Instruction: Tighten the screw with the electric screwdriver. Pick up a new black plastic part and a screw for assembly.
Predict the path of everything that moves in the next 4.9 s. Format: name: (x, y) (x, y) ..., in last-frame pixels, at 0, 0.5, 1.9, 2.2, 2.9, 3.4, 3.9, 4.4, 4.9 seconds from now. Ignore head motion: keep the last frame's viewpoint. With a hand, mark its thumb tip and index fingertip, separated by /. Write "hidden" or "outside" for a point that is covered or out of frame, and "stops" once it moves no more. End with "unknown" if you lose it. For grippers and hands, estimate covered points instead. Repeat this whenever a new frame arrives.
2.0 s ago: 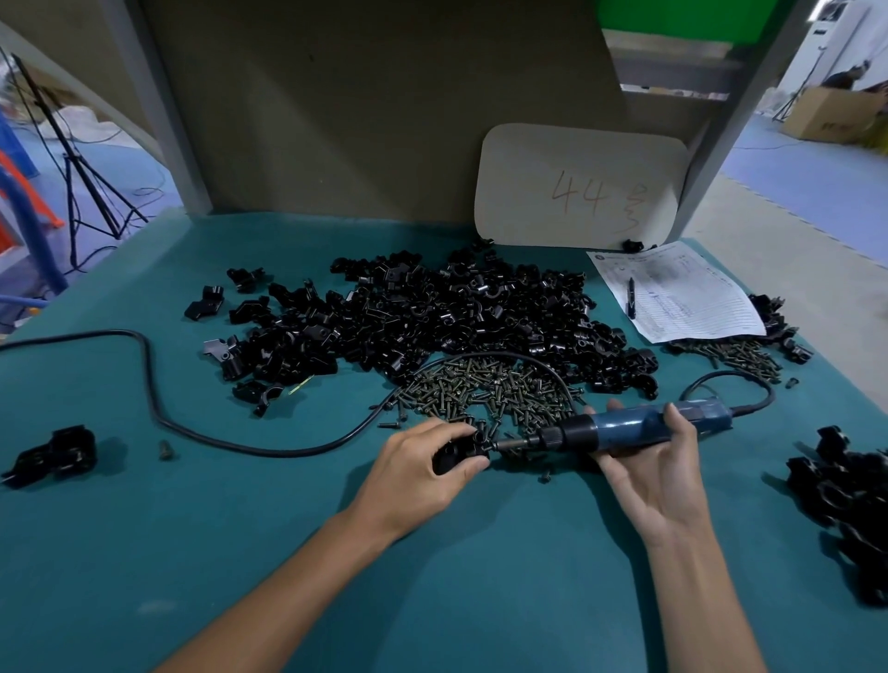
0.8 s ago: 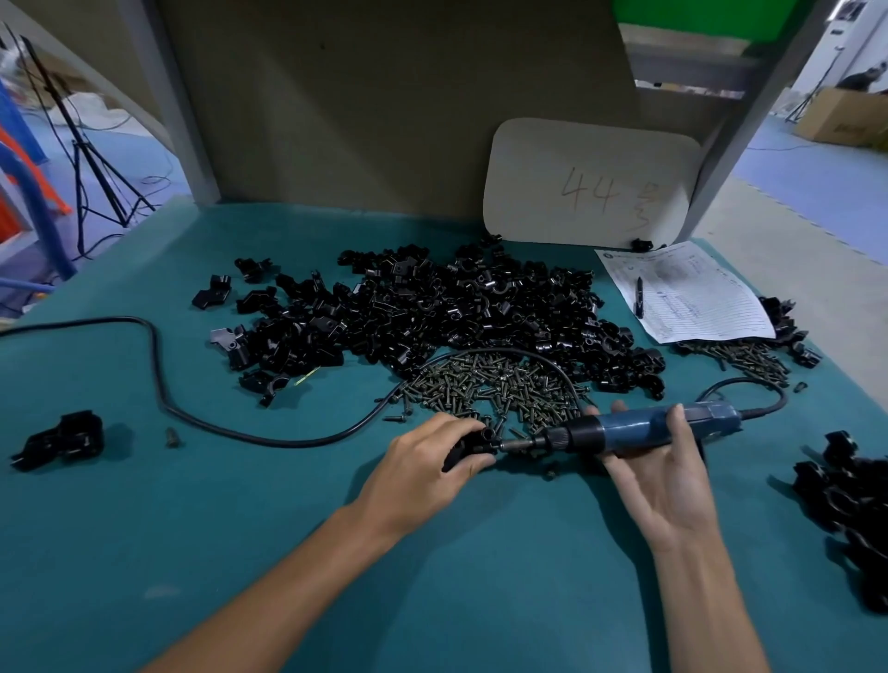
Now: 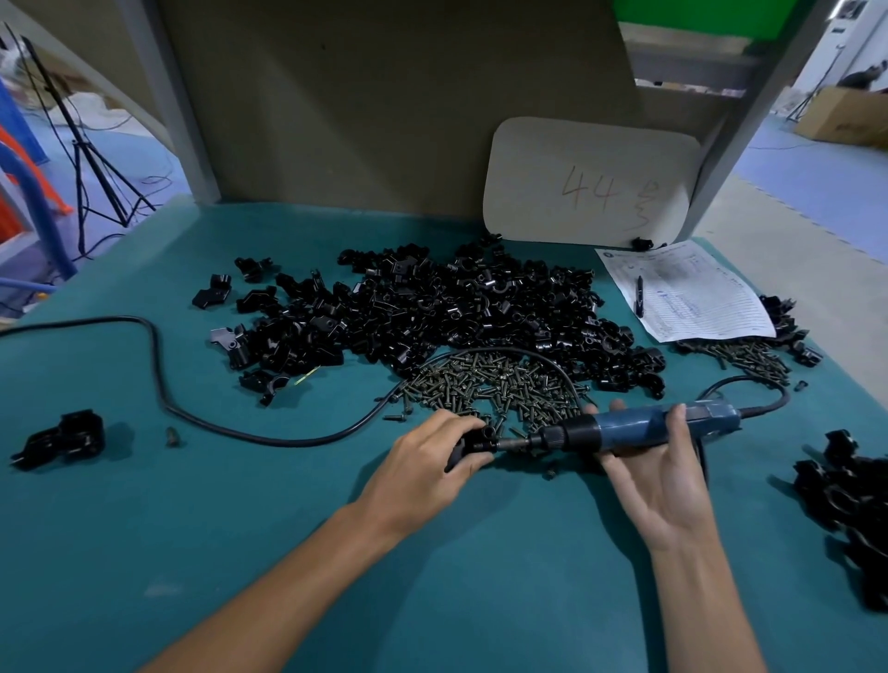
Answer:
blue electric screwdriver: (627, 429) (627, 428) (635, 425) (671, 437) (617, 444) stops
black plastic clamp: (472, 444) (471, 445) (469, 439) (421, 396) (343, 363) (367, 370) (451, 410) (453, 418) (453, 421)
left hand: (488, 455)/(482, 418) (489, 454)/(484, 419) (487, 451)/(478, 422) (441, 392)/(431, 371) (335, 349)/(359, 365) (363, 360)/(374, 375) (464, 416)/(455, 385) (465, 423)/(462, 392) (465, 426)/(463, 395)
right hand: (675, 403)/(630, 400) (674, 403)/(629, 398) (692, 406)/(638, 398) (639, 399)/(682, 389) (386, 469)/(392, 417) (456, 392)/(457, 384) (484, 403)/(474, 395) (479, 408)/(476, 406) (473, 410)/(468, 417)

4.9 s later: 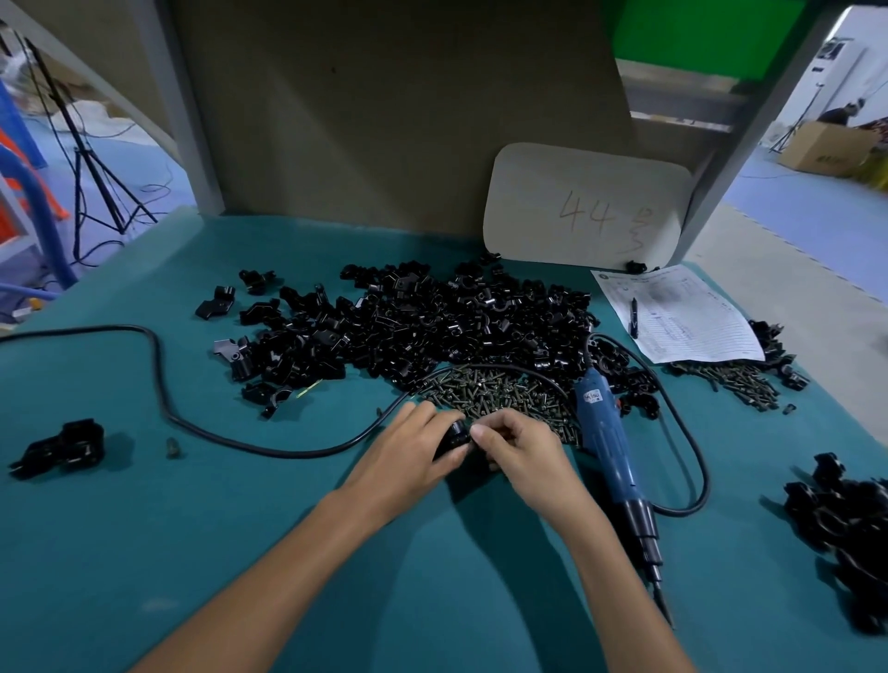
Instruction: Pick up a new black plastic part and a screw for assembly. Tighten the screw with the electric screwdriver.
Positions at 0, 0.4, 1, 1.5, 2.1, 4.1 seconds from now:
blue electric screwdriver: (617, 465) (617, 465) (617, 465) (620, 467) (628, 428) (602, 428)
black plastic clamp: (454, 437) (458, 438) (461, 439) (456, 439) (458, 454) (451, 459)
small dark screw: (470, 432) (471, 433) (471, 434) (472, 436) (478, 448) (463, 454)
left hand: (467, 442)/(464, 411) (467, 448)/(465, 417) (466, 450)/(464, 415) (473, 444)/(455, 432) (481, 469)/(452, 445) (461, 464)/(433, 456)
right hand: (474, 427)/(469, 434) (470, 425)/(479, 445) (469, 418)/(486, 451) (590, 448)/(622, 433) (660, 371)/(639, 399) (605, 389)/(604, 405)

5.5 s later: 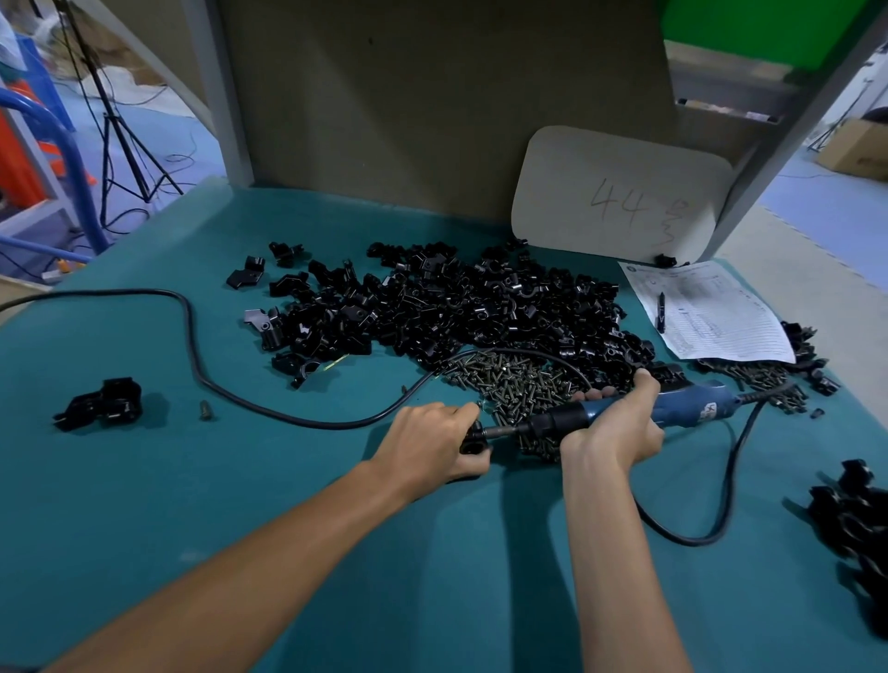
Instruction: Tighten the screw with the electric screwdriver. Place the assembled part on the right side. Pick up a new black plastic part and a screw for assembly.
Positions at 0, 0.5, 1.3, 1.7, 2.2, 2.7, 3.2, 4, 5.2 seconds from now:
blue electric screwdriver: (627, 412) (627, 413) (615, 460) (638, 454) stops
black plastic clamp: (475, 438) (474, 439) (477, 430) (473, 422) (735, 426) hidden hidden hidden hidden
black plastic clamp half: hidden hidden hidden hidden hidden hidden hidden (386, 347) (464, 405)
black plastic clamp half: hidden hidden hidden hidden hidden hidden hidden (574, 314) (530, 416)
left hand: (483, 444)/(458, 434) (479, 446)/(457, 436) (499, 441)/(465, 425) (479, 439)/(464, 415) (490, 435)/(471, 393) (431, 373)/(419, 354) (377, 354)/(344, 320) (403, 355)/(398, 330) (478, 379)/(480, 371)
right hand: (628, 371)/(626, 389) (628, 373)/(624, 394) (585, 424)/(612, 434) (466, 419)/(467, 391) (728, 423)/(731, 411) (812, 458)/(820, 440) (565, 336)/(559, 307) (570, 316)/(571, 306) (534, 414)/(538, 392)

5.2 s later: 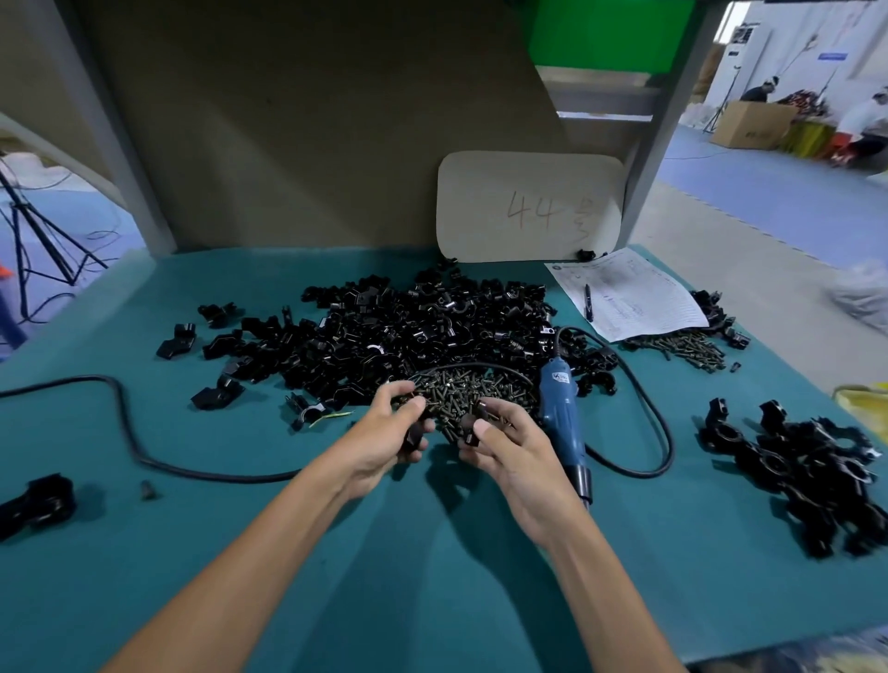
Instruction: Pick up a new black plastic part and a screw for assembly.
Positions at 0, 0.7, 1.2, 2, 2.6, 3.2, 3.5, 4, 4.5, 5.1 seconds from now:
black plastic clamp half: (412, 427) (439, 426) (438, 433) (441, 432) (417, 416) stops
black plastic clamp half: (472, 425) (460, 422) (453, 427) (451, 428) (424, 410) stops
small dark screw: hidden hidden hidden hidden hidden (460, 396) (439, 417) (443, 411) (437, 413) hidden
left hand: (420, 399)/(422, 391) (459, 431)/(461, 402) (456, 437)/(459, 406) (455, 436)/(453, 409) (427, 419)/(419, 391) stops
right hand: (474, 421)/(476, 401) (470, 424)/(458, 411) (458, 426)/(451, 419) (457, 427)/(452, 427) (469, 397)/(463, 386) (457, 391)/(465, 397) (441, 419)/(439, 414) (448, 410)/(447, 405) (441, 413)/(436, 413) (540, 425)/(582, 388)

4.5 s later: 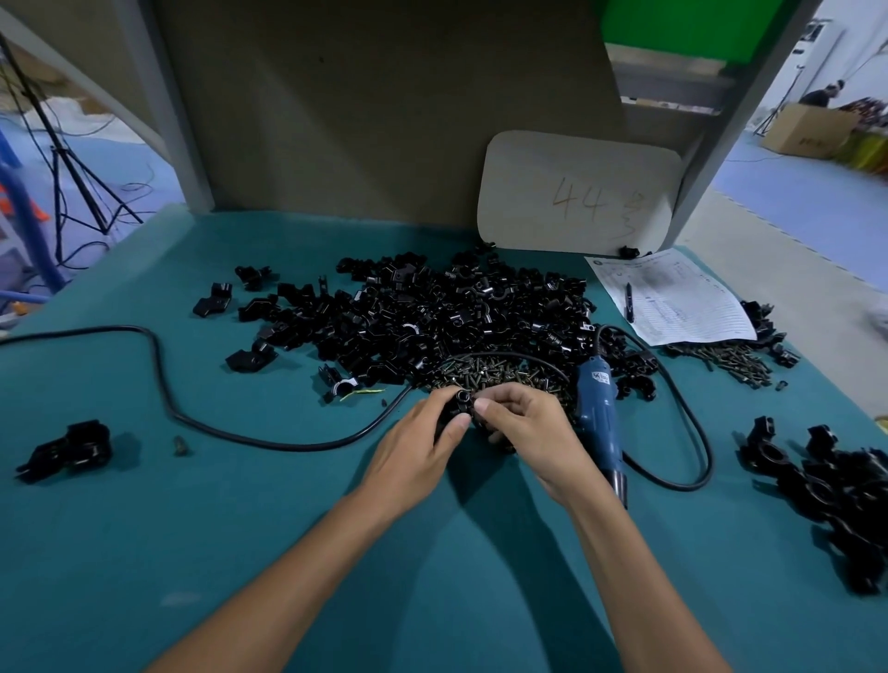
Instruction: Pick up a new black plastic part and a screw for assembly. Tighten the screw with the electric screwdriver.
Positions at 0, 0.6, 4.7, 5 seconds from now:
blue electric screwdriver: (604, 436) (605, 447) (613, 394) (619, 381)
black plastic clamp half: (457, 409) (454, 409) (465, 425) (470, 425)
black plastic clamp half: (465, 402) (462, 402) (471, 423) (475, 422)
left hand: (465, 412)/(460, 385) (466, 413)/(458, 382) (475, 434)/(461, 416) (480, 433)/(465, 425)
right hand: (478, 402)/(472, 401) (575, 425)/(623, 391) (639, 360)/(613, 375) (652, 342)/(619, 360)

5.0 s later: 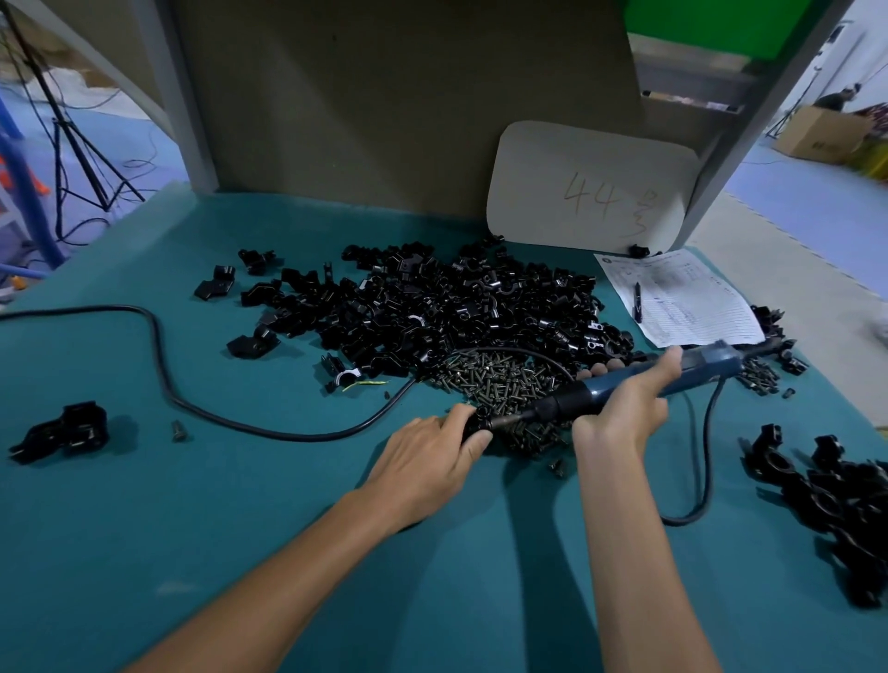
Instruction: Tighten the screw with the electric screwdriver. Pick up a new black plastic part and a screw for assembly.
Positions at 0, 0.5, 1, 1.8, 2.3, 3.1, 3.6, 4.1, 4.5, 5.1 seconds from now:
blue electric screwdriver: (631, 384) (655, 404) (632, 434) (632, 434) (632, 434) (637, 446) (630, 400) (628, 402) (623, 401) (619, 383)
black plastic clamp half: (475, 422) (459, 417) (445, 418) (454, 432) (458, 431) (470, 431) (469, 444) stops
black plastic clamp half: (480, 419) (467, 425) (456, 412) (460, 427) (465, 427) (477, 427) (477, 440) stops
small dark screw: hidden hidden (547, 464) (483, 418) (475, 426) (486, 433) (488, 439) stops
left hand: (485, 431)/(469, 422) (454, 400)/(459, 384) (478, 421)/(454, 404) (462, 429)/(460, 422) (474, 432)/(464, 409) (489, 440)/(470, 430) (488, 450)/(464, 442) (488, 446)/(466, 438) (488, 447)/(465, 442) (492, 454)/(465, 451)
right hand: (665, 345)/(629, 362) (626, 368)/(646, 378) (542, 465)/(549, 450) (495, 411)/(482, 411) (480, 422)/(468, 412) (612, 437)/(659, 407) (637, 338)/(627, 362) (624, 343)/(619, 367) (636, 342)/(624, 370) (634, 333)/(621, 357)

